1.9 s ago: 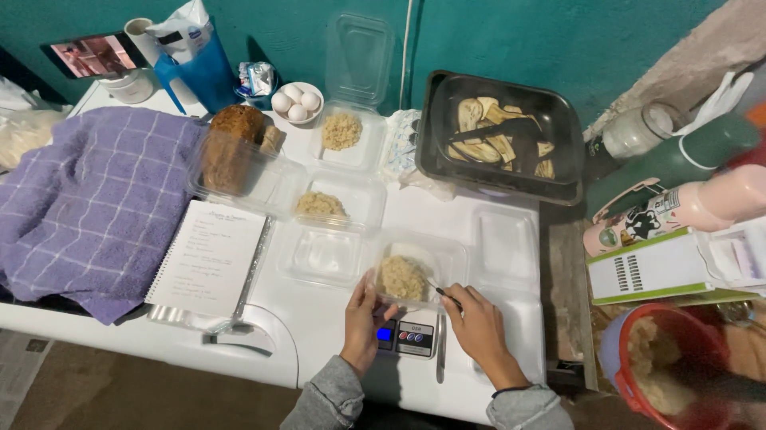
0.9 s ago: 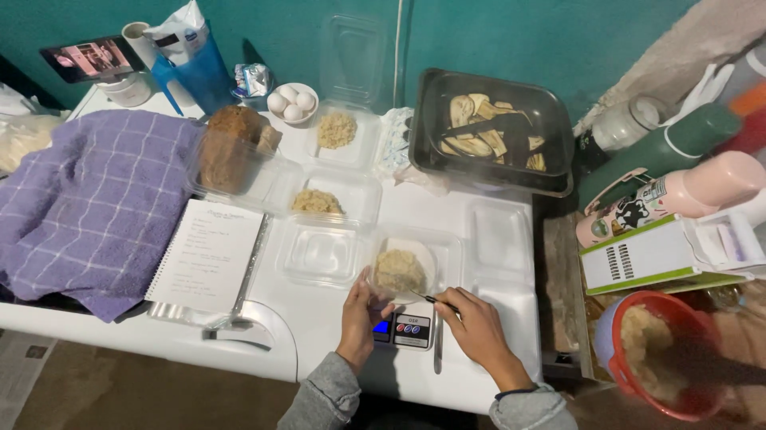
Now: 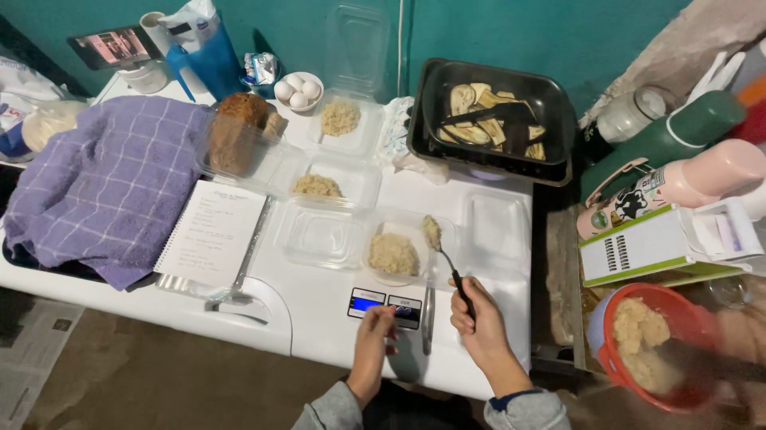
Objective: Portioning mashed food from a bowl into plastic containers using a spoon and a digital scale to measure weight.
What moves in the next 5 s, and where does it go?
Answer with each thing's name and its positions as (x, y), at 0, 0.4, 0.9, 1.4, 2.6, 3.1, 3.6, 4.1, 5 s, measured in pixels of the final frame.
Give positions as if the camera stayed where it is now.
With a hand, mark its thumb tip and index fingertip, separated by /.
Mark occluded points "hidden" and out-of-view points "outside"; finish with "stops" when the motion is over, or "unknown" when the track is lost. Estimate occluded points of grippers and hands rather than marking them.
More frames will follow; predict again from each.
black-handled metal spoon: (452, 270) (604, 311) (752, 382) (679, 359) (681, 382) (722, 378) (726, 383) (701, 382) (685, 371)
left hand: (388, 314)/(393, 315) (523, 391)/(524, 390) (598, 390)/(585, 347) (626, 385)/(614, 340) (608, 386)/(591, 333) (601, 383)/(587, 332) (603, 384)/(593, 333) (602, 382)/(592, 331) (596, 376)/(588, 334)
right hand: (469, 282)/(454, 285) (627, 336)/(601, 331) outside (686, 366)/(684, 360) (692, 385)/(684, 376) (739, 385)/(730, 374) (736, 391)/(735, 381) (714, 396)/(711, 387) (696, 384)/(691, 369)

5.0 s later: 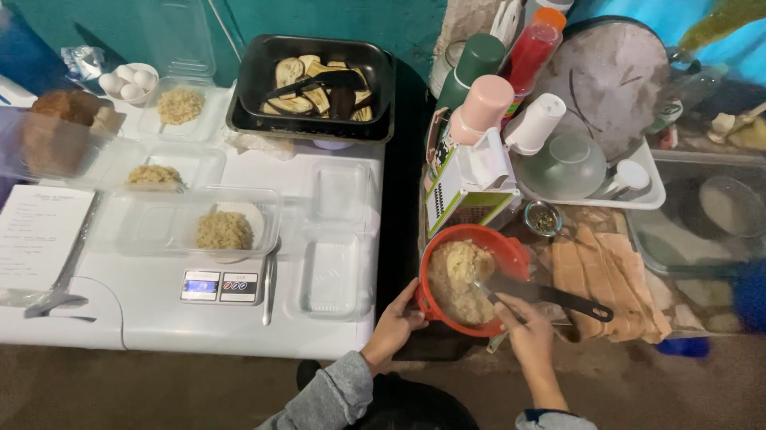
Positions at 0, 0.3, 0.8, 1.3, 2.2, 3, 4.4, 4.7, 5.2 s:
black-handled metal spoon: (493, 297) (472, 279) (285, 246) (227, 245) (213, 245) (230, 250) (241, 244) (234, 236) (237, 233)
left hand: (422, 316)/(420, 280) (405, 322)/(404, 295) (274, 310)/(284, 304) (198, 249)/(206, 252) (199, 246)/(209, 245) (199, 249)/(208, 247) (194, 252)/(205, 252) (183, 259)/(193, 259) (179, 263)/(199, 267)
right hand: (499, 307)/(500, 296) (484, 293)/(483, 281) (295, 268)/(296, 253) (238, 268)/(240, 255) (226, 263)/(228, 254) (242, 271)/(246, 263) (249, 259)/(255, 248) stops

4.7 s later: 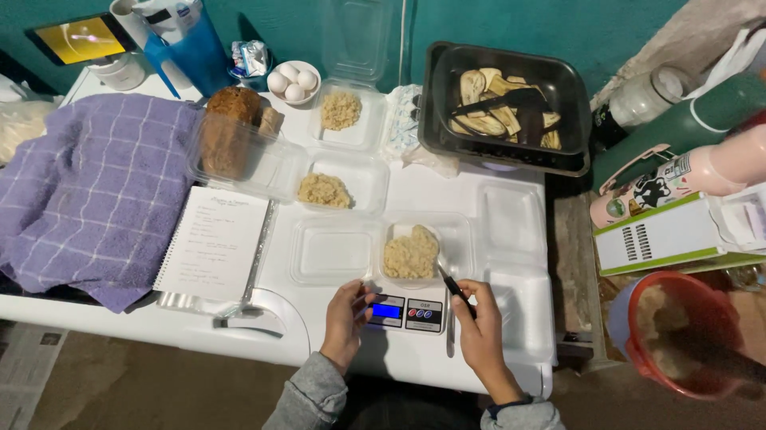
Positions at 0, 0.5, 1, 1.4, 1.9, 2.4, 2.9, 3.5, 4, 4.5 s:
black-handled metal spoon: (446, 278) (450, 275) (551, 295) outside (741, 397) (730, 362) (707, 347) stops
clear hinged plastic container: (381, 250) (381, 250) (381, 250) (381, 250) (381, 250) (381, 250) (381, 250) (381, 250) (371, 250) (271, 243)
left hand: (354, 284)/(360, 284) (354, 290)/(367, 293) (328, 308)/(339, 306) (366, 323)/(372, 320) (443, 357)/(450, 352) (460, 369)/(465, 364) (386, 362)/(391, 349) (338, 287)/(351, 285) (321, 287)/(326, 289) (223, 274)/(232, 273)
right hand: (456, 297)/(457, 286) (460, 302)/(460, 291) (567, 327)/(553, 313) outside (733, 399)/(740, 393) (742, 362)/(732, 356) (720, 342)/(737, 330) (471, 261)/(485, 241) (462, 270)/(467, 251) (359, 271)/(370, 252)

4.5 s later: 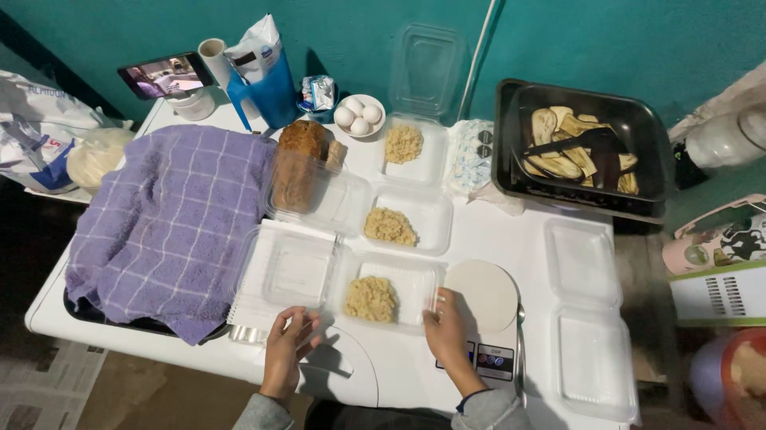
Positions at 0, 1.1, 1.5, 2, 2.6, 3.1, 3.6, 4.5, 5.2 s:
clear hinged plastic container: (337, 279) (321, 271) stops
left hand: (296, 314)/(303, 312) (413, 339)/(404, 330) (545, 394)/(544, 389) (617, 401)/(615, 398) outside/(700, 415) outside/(699, 416) outside/(709, 421) outside/(713, 426) outside/(705, 427)
right hand: (426, 312)/(436, 291) outside/(646, 423) outside outside outside outside outside outside outside

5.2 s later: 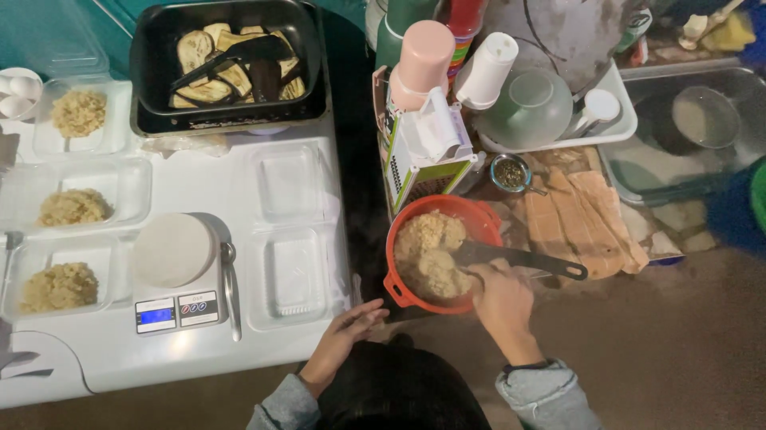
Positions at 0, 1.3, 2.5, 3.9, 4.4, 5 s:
left hand: (370, 314)/(380, 303) (368, 314)/(378, 302) (365, 311)/(377, 299) (367, 307)/(379, 297) (365, 309)/(377, 298) (355, 341)/(366, 325)
right hand: (477, 279)/(472, 266) (462, 275)/(461, 266) (470, 276)/(466, 273) (483, 277)/(482, 266) (473, 294)/(473, 286) (468, 289)/(468, 281)

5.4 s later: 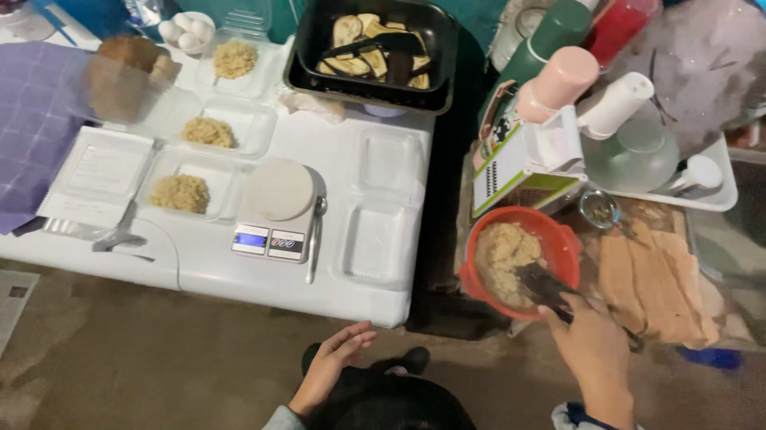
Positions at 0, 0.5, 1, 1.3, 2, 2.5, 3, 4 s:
small all-metal spoon: (316, 236) (316, 236) (316, 236) (324, 221) (347, 218) (327, 223) stops
white digital kitchen scale: (276, 209) (276, 209) (276, 209) (276, 209) (286, 204) (283, 207) (292, 212) (283, 210)
left hand: (354, 338)/(367, 325) (240, 336)/(259, 322) (216, 312)/(234, 300) (227, 274)/(236, 261) (257, 245)/(256, 199) (273, 244)/(249, 193) (281, 251)/(259, 198) (335, 252)/(341, 255)
right hand: (542, 310)/(563, 296) (360, 302)/(380, 281) (319, 282)/(332, 271) (326, 239)/(329, 231) (346, 232)/(350, 227) (357, 264)/(368, 254) (347, 277)/(355, 265) (333, 258)/(340, 246)

